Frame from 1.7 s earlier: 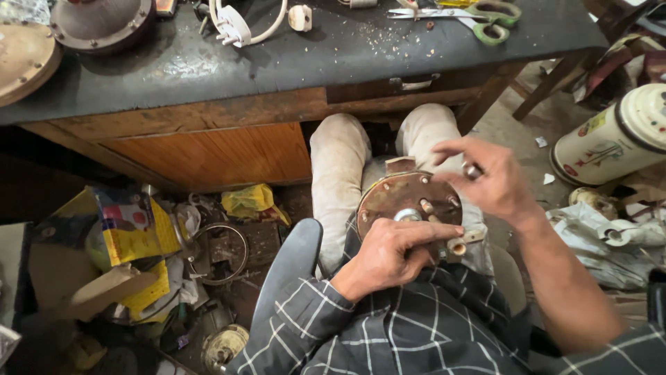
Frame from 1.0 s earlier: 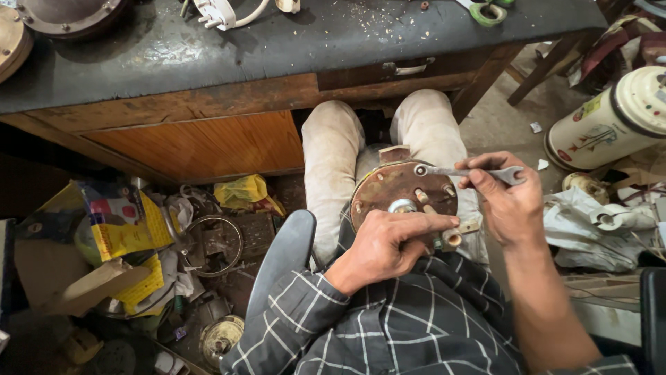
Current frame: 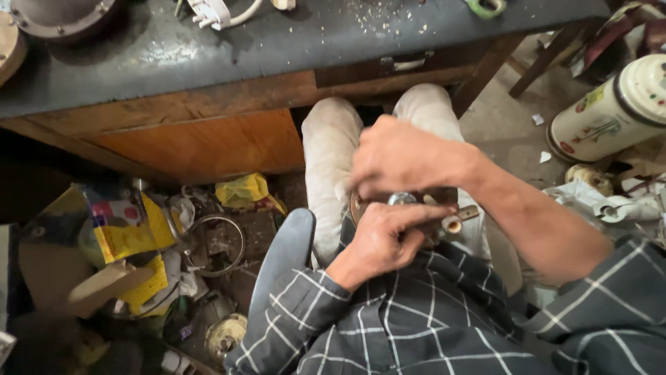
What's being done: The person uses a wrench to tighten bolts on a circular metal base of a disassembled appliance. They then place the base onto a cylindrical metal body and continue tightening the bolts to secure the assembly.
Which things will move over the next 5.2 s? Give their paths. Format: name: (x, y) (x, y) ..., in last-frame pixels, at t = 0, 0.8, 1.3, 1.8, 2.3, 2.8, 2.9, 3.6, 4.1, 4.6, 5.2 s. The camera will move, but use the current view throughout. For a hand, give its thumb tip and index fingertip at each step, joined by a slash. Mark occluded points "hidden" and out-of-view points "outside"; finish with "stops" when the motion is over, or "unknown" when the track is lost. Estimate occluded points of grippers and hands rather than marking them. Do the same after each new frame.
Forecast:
silver combination wrench: (455, 135) (464, 144) (439, 124) (430, 133) (439, 169) (439, 160) (439, 163) (436, 154) (436, 154) (440, 150) (448, 145)
right hand: (364, 188)/(351, 178) (474, 130)/(489, 120) (432, 110)/(442, 81) (413, 149)/(408, 130) (432, 167)/(410, 155) (415, 169)/(401, 149) (417, 171)/(401, 150) (414, 169)/(401, 141) (417, 168)/(398, 141) (417, 167)/(403, 135) (420, 165)/(406, 126)

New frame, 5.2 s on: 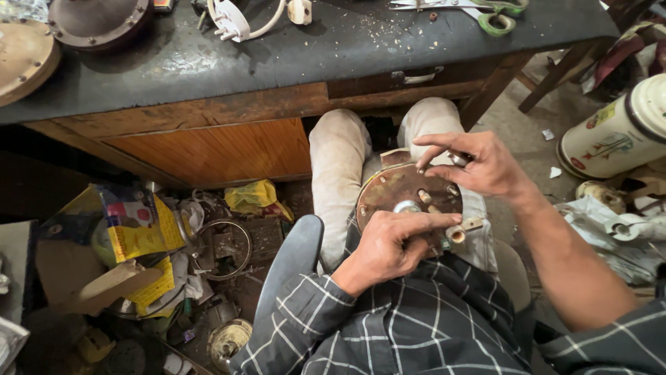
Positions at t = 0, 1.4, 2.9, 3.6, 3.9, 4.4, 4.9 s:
steel cylindrical heater tank with rusty flange plate and pipes: (409, 201) (408, 202) (404, 201) (412, 204) (410, 205) (406, 199) (392, 213)
silver combination wrench: (456, 158) (446, 163) (506, 91) (517, 188) (523, 187) (576, 186) (482, 238)
left hand: (423, 238)/(459, 217) (425, 239)/(458, 217) (417, 237)/(448, 217) (413, 235)/(445, 218) (404, 240)/(439, 219) (386, 237)/(415, 213) (399, 256)/(416, 243)
right hand: (428, 177)/(414, 139) (432, 180)/(416, 169) (499, 73)/(492, 90) (524, 188)/(527, 181) (530, 193)/(552, 176) (580, 184)/(598, 179) (481, 238)/(479, 231)

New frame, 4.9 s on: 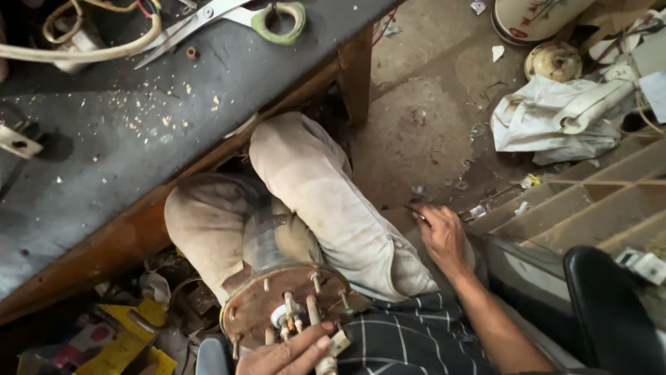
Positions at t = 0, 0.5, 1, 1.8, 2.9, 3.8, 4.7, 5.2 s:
steel cylindrical heater tank with rusty flange plate and pipes: (286, 302) (272, 306) (209, 339) (229, 363) (236, 357) (183, 340) (151, 374) outside
silver combination wrench: (418, 215) (412, 207) hidden hidden hidden (444, 111) (329, 188) (151, 306)
left hand: (308, 353)/(319, 336) (296, 333)/(300, 315) (266, 324)/(270, 307) (275, 285)/(276, 273) (261, 293)/(262, 280) outside/(139, 345) outside unknown
right hand: (417, 216)/(414, 206) (410, 207)/(408, 199) (421, 220)/(416, 212) (435, 236)/(431, 231) (441, 234)/(437, 232) (430, 109)/(424, 105) (207, 370)/(187, 283) outside

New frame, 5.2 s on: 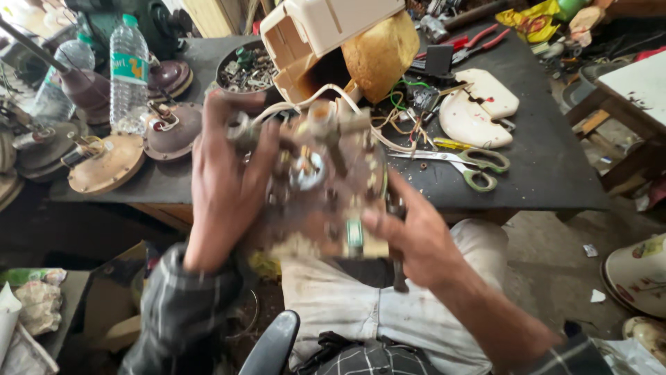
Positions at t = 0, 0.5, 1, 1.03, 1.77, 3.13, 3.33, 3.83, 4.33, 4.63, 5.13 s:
steel cylindrical heater tank with rusty flange plate and pipes: (317, 190) (341, 111) (348, 105) (347, 105) (343, 105) (339, 102) (346, 107) (345, 113) (343, 130) (344, 126) (354, 118)
silver combination wrench: (399, 250) hidden hidden hidden hidden hidden hidden hidden (496, 131) (483, 113) (447, 115)
left hand: (271, 130)/(253, 109) (318, 36)/(313, 21) (327, 28)/(327, 23) (328, 29)/(328, 24) (326, 21)/(335, 17) (324, 15)/(315, 17) (332, 24)/(334, 17) (325, 47)/(337, 22) (320, 68)/(335, 40) (322, 64)/(337, 37) (334, 49)/(342, 26)
right hand: (373, 218)/(367, 171) (377, 119)/(372, 98) (277, 178)/(289, 125) (272, 174)/(287, 124) (239, 298)/(227, 247) (295, 355)/(263, 317) (314, 367)/(272, 370) (500, 118)/(475, 124) (513, 113)/(502, 116) (497, 131)/(509, 125) (453, 146)/(453, 137)

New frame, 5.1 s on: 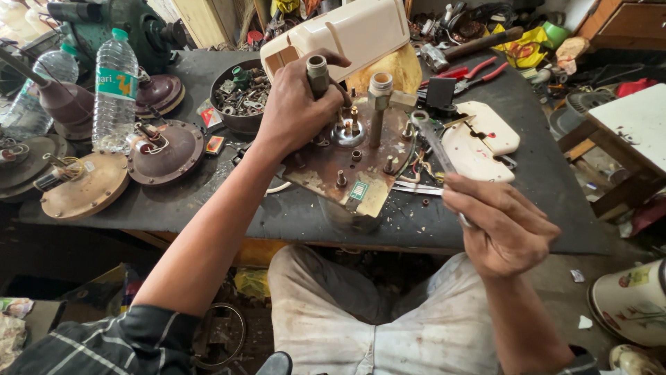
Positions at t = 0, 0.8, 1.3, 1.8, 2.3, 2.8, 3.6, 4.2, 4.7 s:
silver combination wrench: (444, 162) (431, 165) (432, 165) (426, 163) (438, 169) (462, 134) (453, 156) (441, 170) (432, 163)
left hand: (334, 88)/(342, 65) (336, 83)/(328, 62) (336, 80)/(331, 53) (336, 81)/(332, 57) (339, 85)/(337, 57) (339, 82)/(338, 56) (336, 85)/(333, 63) (342, 92)/(340, 66) (333, 108)/(345, 66)
right hand: (450, 193)/(451, 186) (426, 203)/(425, 187) (428, 207)/(425, 189) (419, 208)/(422, 182) (439, 214)/(433, 190) (482, 166)/(474, 157) (458, 160)/(460, 159) (426, 194)/(443, 183) (435, 209)/(426, 203)

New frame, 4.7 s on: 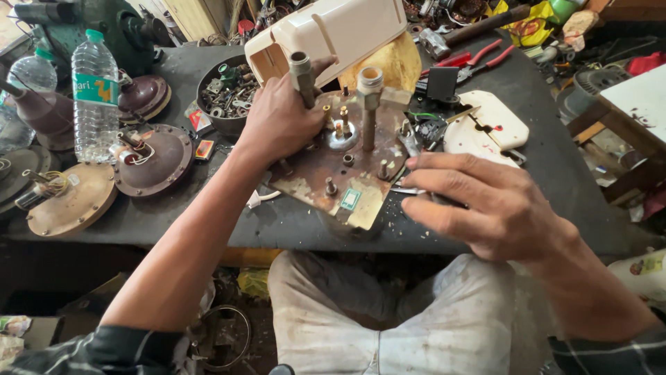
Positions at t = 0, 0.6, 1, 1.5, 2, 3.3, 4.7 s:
steel cylindrical heater tank with rusty flange plate and pipes: (342, 157) (335, 183) (342, 175) (342, 166) (339, 170) (355, 165) (354, 153)
silver combination wrench: (419, 161) (421, 201) (444, 187) (461, 173) (428, 117) (430, 193) (489, 184)
left hand: (320, 103)/(330, 58) (315, 125)/(328, 63) (325, 115)/(340, 61) (327, 105)/(339, 58) (331, 114)/(345, 42) (341, 105)/(361, 40) (355, 96)/(357, 36)
right hand: (424, 209)/(414, 204) (431, 260)/(425, 251) (470, 237)/(472, 231) (494, 184)/(520, 179) (442, 75)/(450, 56) (424, 191)/(450, 217) (514, 198)/(541, 195)

